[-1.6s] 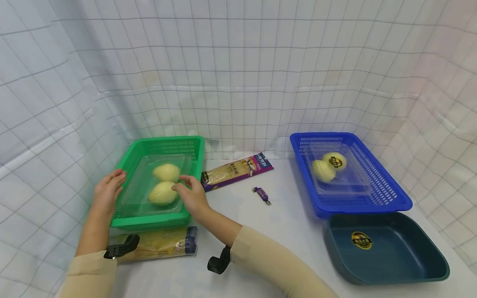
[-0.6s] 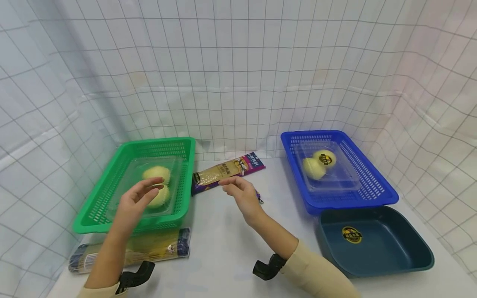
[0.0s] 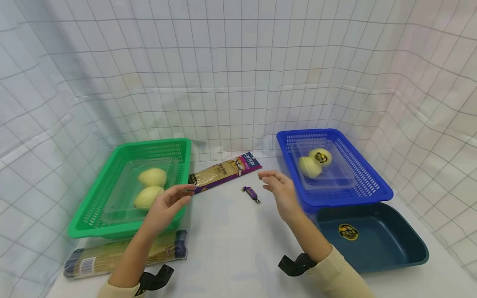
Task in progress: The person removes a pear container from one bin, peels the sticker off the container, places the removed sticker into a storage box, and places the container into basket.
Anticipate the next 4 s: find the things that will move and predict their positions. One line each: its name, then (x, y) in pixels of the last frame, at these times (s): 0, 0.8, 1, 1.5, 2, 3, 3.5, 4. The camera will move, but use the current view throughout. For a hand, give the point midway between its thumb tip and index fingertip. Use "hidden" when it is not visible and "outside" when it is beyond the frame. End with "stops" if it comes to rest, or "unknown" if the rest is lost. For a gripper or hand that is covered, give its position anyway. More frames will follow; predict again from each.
left hand: (186, 191) (242, 196) (254, 197) (272, 197) (294, 184) (306, 174) (314, 177) (302, 177)
right hand: (254, 178) (301, 165) (310, 163) (332, 158) (349, 162) (342, 169) (340, 171) (344, 166)

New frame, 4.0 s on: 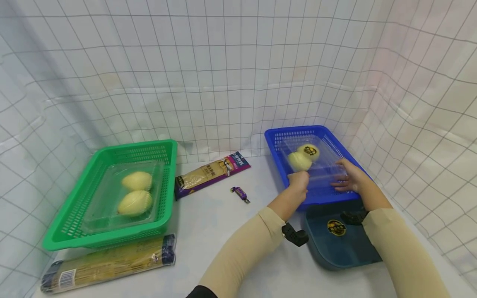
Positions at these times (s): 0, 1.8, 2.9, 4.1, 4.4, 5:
clear plastic container with two pears: (311, 159) (316, 149) (301, 167) (255, 185) (245, 195) (236, 210)
black and yellow sticker: (309, 150) (320, 137) (302, 153) (255, 170) (244, 181) (235, 198)
right hand: (331, 162) (349, 149) (330, 159) (290, 166) (280, 175) (271, 189)

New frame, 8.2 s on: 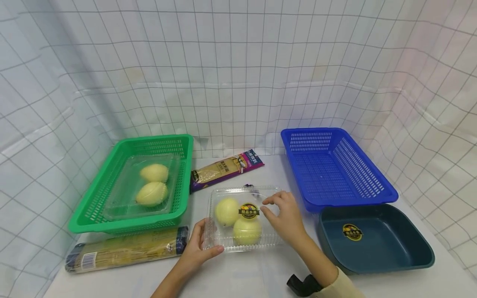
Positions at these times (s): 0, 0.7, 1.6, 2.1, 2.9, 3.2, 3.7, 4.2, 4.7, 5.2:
black and yellow sticker: (249, 211) (249, 211) (248, 210) (258, 206) (302, 205) (319, 212) (338, 225) (339, 239) (342, 241) (342, 245)
right hand: (255, 207) (252, 212) (252, 211) (262, 209) (307, 209) (324, 214) (342, 226) (342, 235) (346, 242) (345, 243)

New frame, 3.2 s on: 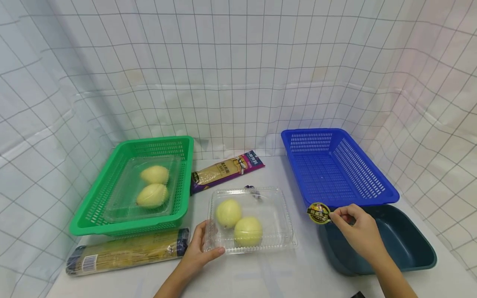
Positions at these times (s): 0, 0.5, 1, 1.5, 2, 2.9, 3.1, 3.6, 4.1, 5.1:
black and yellow sticker: (320, 213) (339, 226) (340, 240) (343, 242) (343, 247) stops
right hand: (325, 215) (343, 227) (343, 236) (347, 243) (346, 244) (312, 223) (304, 219) (285, 212) (281, 211) (280, 214)

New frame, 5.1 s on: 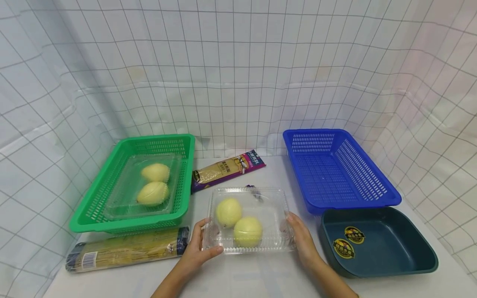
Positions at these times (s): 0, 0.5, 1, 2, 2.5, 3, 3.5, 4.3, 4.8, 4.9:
clear plastic container with two pears: (249, 219) (248, 218) (251, 228) (246, 241) (248, 228) (248, 219) (243, 220) (242, 218) (237, 207) (235, 203)
left hand: (210, 231) (208, 230) (205, 228) (198, 222) (201, 224) (212, 230) (209, 227) (207, 226) (199, 211) (196, 207)
right hand: (280, 214) (282, 212) (285, 211) (275, 225) (276, 220) (274, 221) (266, 227) (264, 227) (261, 215) (259, 212)

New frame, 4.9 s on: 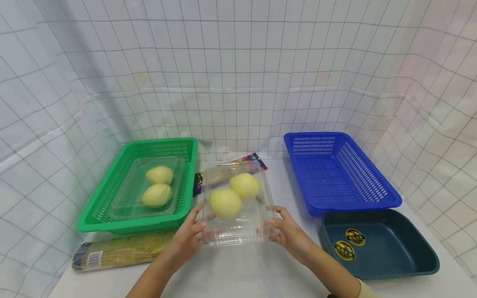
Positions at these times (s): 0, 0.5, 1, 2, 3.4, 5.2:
clear plastic container with two pears: (236, 204) (221, 189) (197, 181) (156, 173) (138, 173) (137, 174)
left hand: (198, 207) (181, 195) (157, 188) (114, 173) (90, 177) unknown
right hand: (260, 213) (246, 200) (223, 187) (183, 170) (150, 177) (175, 179)

